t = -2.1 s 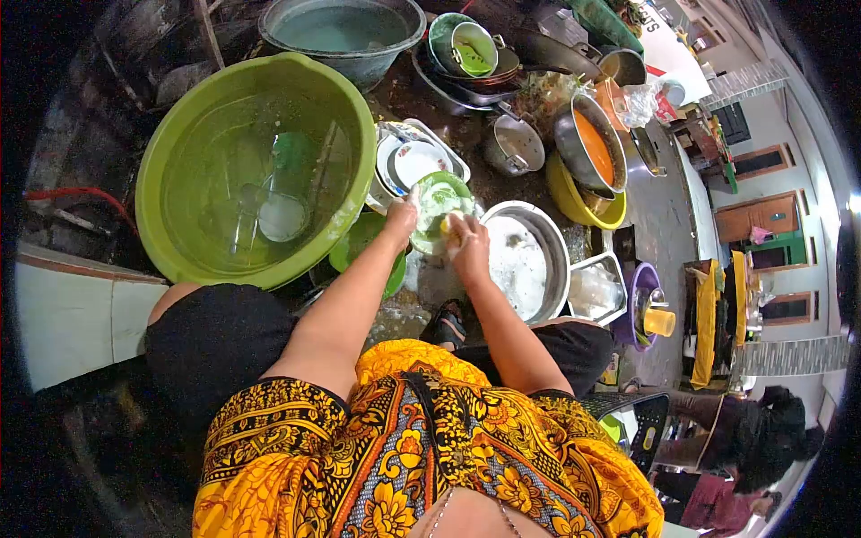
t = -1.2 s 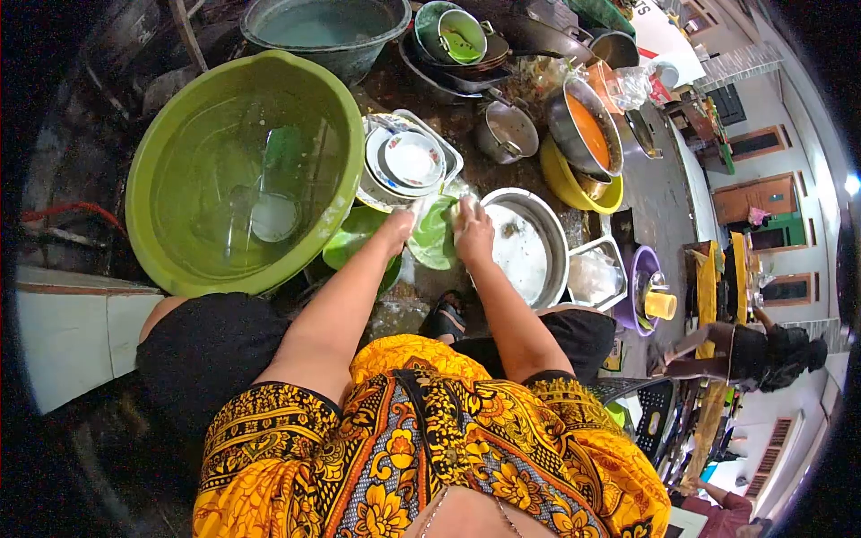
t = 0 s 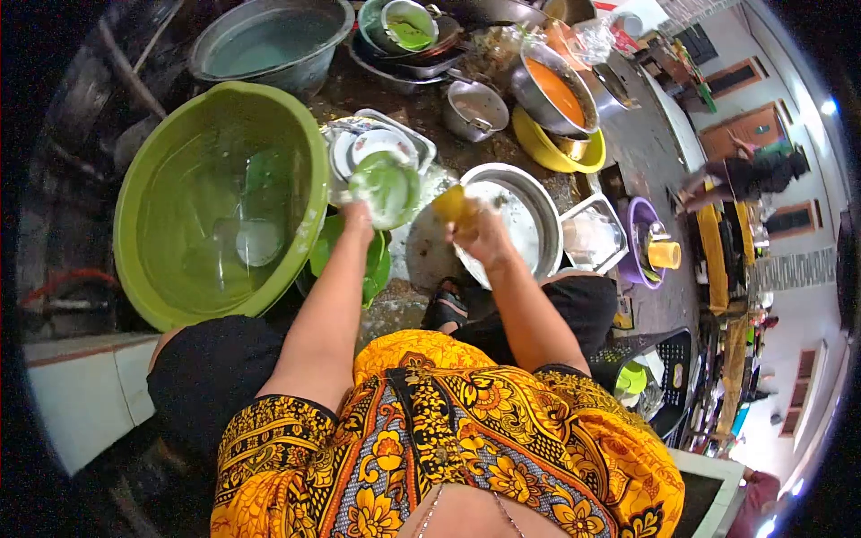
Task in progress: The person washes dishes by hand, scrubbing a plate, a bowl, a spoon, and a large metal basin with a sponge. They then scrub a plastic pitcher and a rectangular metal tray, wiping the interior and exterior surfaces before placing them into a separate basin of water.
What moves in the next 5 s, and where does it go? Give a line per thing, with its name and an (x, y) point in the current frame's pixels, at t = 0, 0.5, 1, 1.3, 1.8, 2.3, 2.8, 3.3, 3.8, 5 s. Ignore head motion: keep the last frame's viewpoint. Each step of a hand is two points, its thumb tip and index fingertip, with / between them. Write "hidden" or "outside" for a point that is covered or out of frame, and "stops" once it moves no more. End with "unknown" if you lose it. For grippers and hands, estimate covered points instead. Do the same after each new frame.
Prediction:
small green plate: (383, 190) (344, 207) (333, 232) (329, 229) (348, 225) stops
yellow sponge: (451, 204) (629, 274) (561, 315) stops
large round metal basin: (509, 226) (509, 226) (509, 226) (507, 230) (511, 225) (517, 209) (518, 200) (521, 196) (518, 193) (516, 190)
left hand: (360, 188)/(363, 184) (330, 220)/(318, 216) (317, 250)/(302, 240) (313, 251)/(303, 240) (369, 208)/(376, 189) (332, 209)/(331, 174) (333, 207)/(332, 173) unknown
right hand: (471, 199)/(457, 201) (644, 272)/(633, 264) (579, 312)/(578, 309) (529, 282)/(526, 285) (525, 278)/(531, 275) (535, 256)/(540, 252) (542, 241)/(549, 237) (546, 233)/(552, 226) (544, 228)/(555, 228) (550, 218)/(560, 212)

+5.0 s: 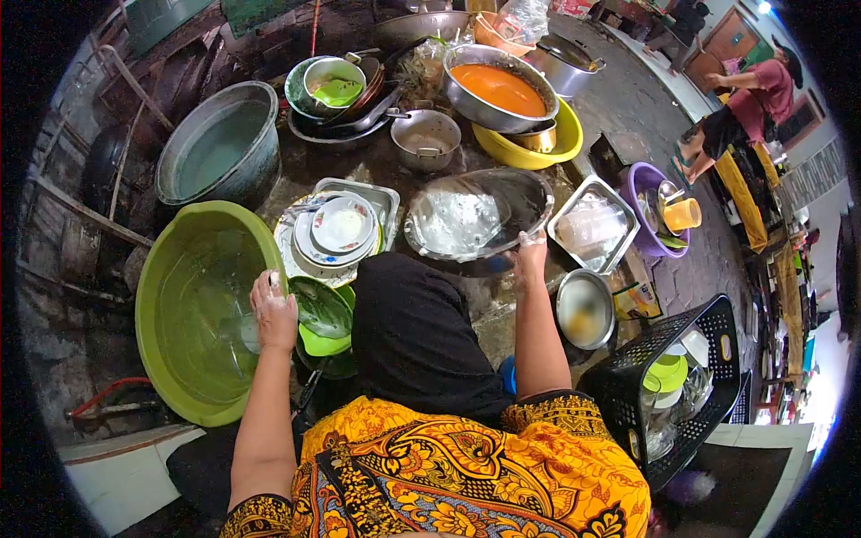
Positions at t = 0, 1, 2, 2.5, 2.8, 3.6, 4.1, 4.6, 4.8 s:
yellow sponge: (581, 324) (581, 324) (581, 324) (581, 324) (581, 324) (585, 323) (520, 235) (453, 232) (444, 235)
large round metal basin: (478, 215) (484, 245) stops
bunch of metal spoons: hidden hidden hidden (490, 234) (477, 227) (457, 237) (449, 239) (423, 244) (422, 247)
left hand: (290, 298)/(275, 274) (291, 296)/(277, 270) (292, 295)/(281, 267) (293, 294)/(284, 267) (388, 263)/(392, 264) (457, 245)/(457, 251) (450, 247)/(452, 249) (429, 251)/(427, 258) (426, 256)/(423, 266)
right hand: (520, 234)/(531, 222) (534, 290)/(544, 282) (449, 244)/(457, 241) (485, 238)/(487, 242) (483, 232)/(480, 224) (577, 309)/(593, 307) (523, 251)/(538, 227) (467, 244)/(463, 231) (464, 240)/(461, 226)

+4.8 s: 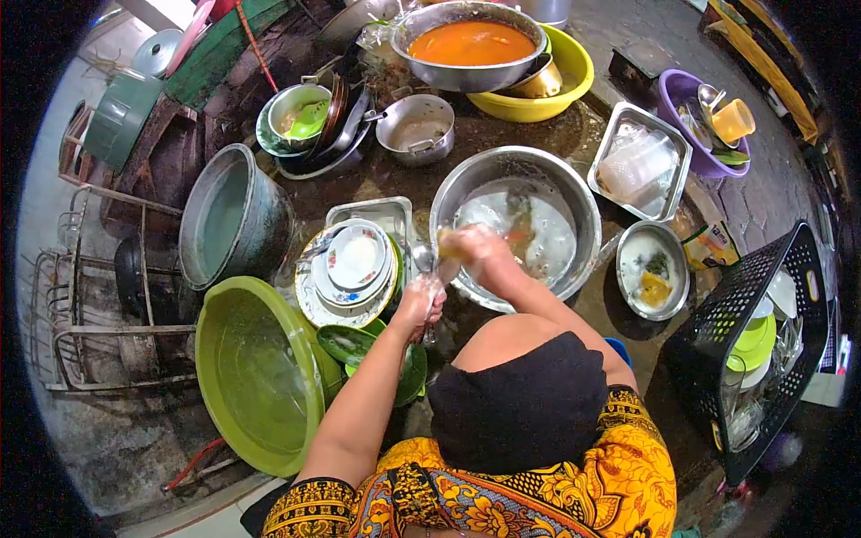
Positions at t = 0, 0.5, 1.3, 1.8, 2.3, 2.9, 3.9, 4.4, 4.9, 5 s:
yellow sponge: (451, 245) (454, 229) (439, 258) (449, 240) (460, 249) (481, 245) (604, 276) (648, 289) stops
bunch of metal spoons: (430, 266) (431, 277) (429, 284) (439, 283) (440, 287) (424, 287) (353, 276) (362, 259) stops
left hand: (438, 275)/(437, 287) (433, 292)/(429, 301) (423, 295)/(421, 296) (428, 289)/(427, 286) (423, 297)/(428, 290) (421, 296)/(417, 297) (346, 306)/(339, 294) (310, 334)/(297, 312) (315, 350)/(303, 326) (314, 349)/(303, 326)
right hand: (471, 247)/(461, 234) (457, 242)/(452, 222) (434, 269)/(437, 248) (443, 251)/(446, 231) (461, 254)/(461, 234) (472, 238)/(473, 231) (638, 264)/(651, 255) (502, 216)/(517, 202) (467, 245)/(470, 230) (476, 258)/(472, 245)

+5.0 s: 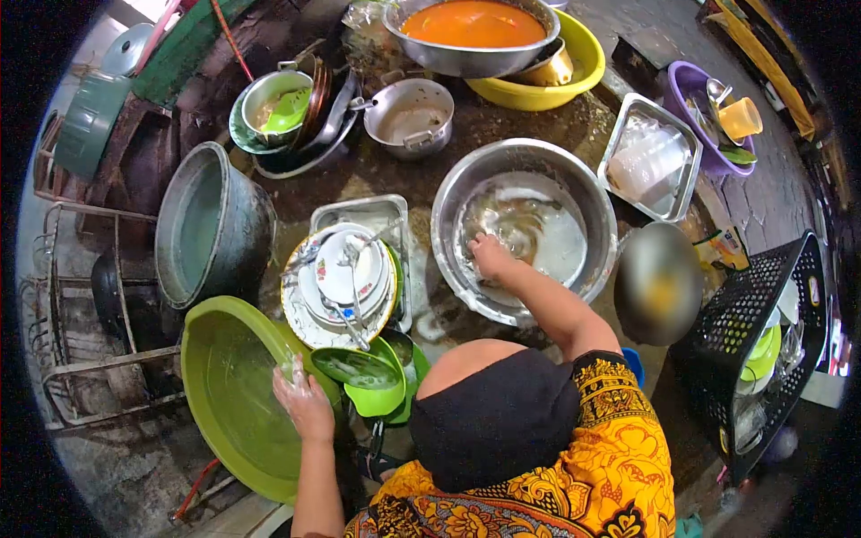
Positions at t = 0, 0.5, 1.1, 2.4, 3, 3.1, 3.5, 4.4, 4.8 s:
large round metal basin: (523, 231) (523, 231) (523, 231) (523, 231) (523, 231) (523, 231) (523, 231) (522, 229) (490, 204)
right hand: (481, 263)/(476, 248) (514, 298)/(510, 292) (495, 249)/(502, 247) (511, 267)/(518, 261) (504, 279)/(495, 279) (496, 239)/(481, 240) (456, 10)/outside (603, 263)/(622, 237) (574, 177)/(593, 139)

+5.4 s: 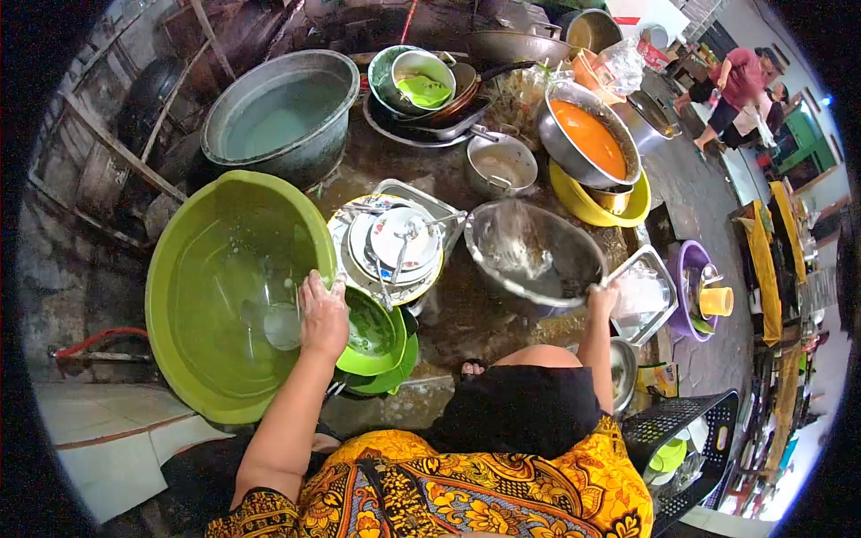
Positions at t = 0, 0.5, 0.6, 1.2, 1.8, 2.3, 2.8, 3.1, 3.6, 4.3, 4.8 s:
yellow sponge: (602, 390) (602, 390) (602, 390) (602, 390) (602, 390) (602, 390) (603, 379) (603, 382) (596, 378) (612, 386) (625, 392)
large round metal basin: (535, 256) (539, 266) (531, 258) (499, 221) (548, 272) (529, 291) (529, 291) (529, 291) (528, 288) (575, 285) (590, 290)
dark steel wool scrubber: (619, 373) (619, 373) (619, 373) (619, 373) (619, 373) (619, 373) (619, 373) (616, 372) (611, 371) (649, 379) (636, 376)
left hand: (338, 297)/(338, 276) (336, 294)/(336, 277) (335, 295)/(335, 277) (334, 298)/(335, 277) (340, 289)/(337, 278) (347, 294)/(345, 274) (427, 314)/(439, 296) (468, 310)/(461, 289) (467, 298)/(461, 288) (557, 255)/(555, 246) (579, 282)/(581, 275)
right hand: (591, 286)/(611, 277) (601, 254)/(623, 242) (592, 221)/(616, 205) (505, 143)/(523, 126) (605, 281)/(624, 264) (597, 366)/(610, 360) (601, 381)/(610, 383) (606, 377)/(612, 373) (610, 389)/(619, 374) (646, 394)/(652, 386) (640, 388)/(648, 383)

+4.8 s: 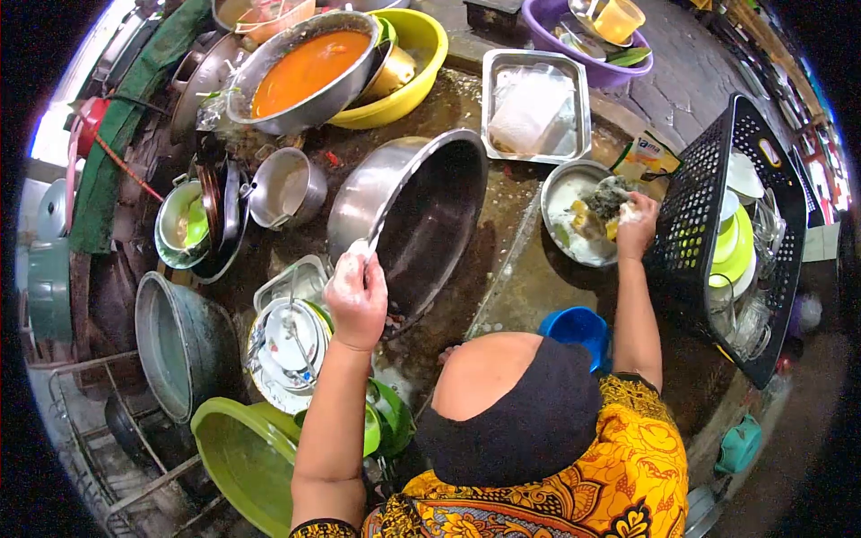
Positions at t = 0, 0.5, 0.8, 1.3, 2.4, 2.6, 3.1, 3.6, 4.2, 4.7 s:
yellow sponge: (613, 229) hidden hidden hidden (483, 214) (454, 268) (472, 210) hidden hidden (346, 283)
large round metal basin: (410, 229) (394, 228) (392, 224) (385, 231) (385, 237) (388, 230) (385, 228) (392, 236) (394, 231) (383, 229)
dark steel wool scrubber: (608, 199) (447, 185) (385, 282) (429, 236) (445, 202) (416, 267) (437, 185) (344, 213) (367, 195) (328, 229)
left hand: (373, 257)/(365, 249) (337, 248)/(322, 228) (338, 248)/(326, 213) (326, 267)/(312, 230) (321, 282)/(306, 252) (324, 282)/(307, 253) (324, 284)/(305, 256) (333, 284)/(310, 251) (333, 272)/(320, 242) (308, 253)/(299, 242)
right hand: (626, 208)/(630, 195) (448, 201)/(446, 188) (382, 297)/(388, 269) (422, 267)/(432, 243) (452, 232)/(453, 221) (406, 279)/(413, 255) (430, 231)/(427, 211) (347, 222)/(347, 197) (362, 199)/(369, 180) (329, 248)/(333, 216)

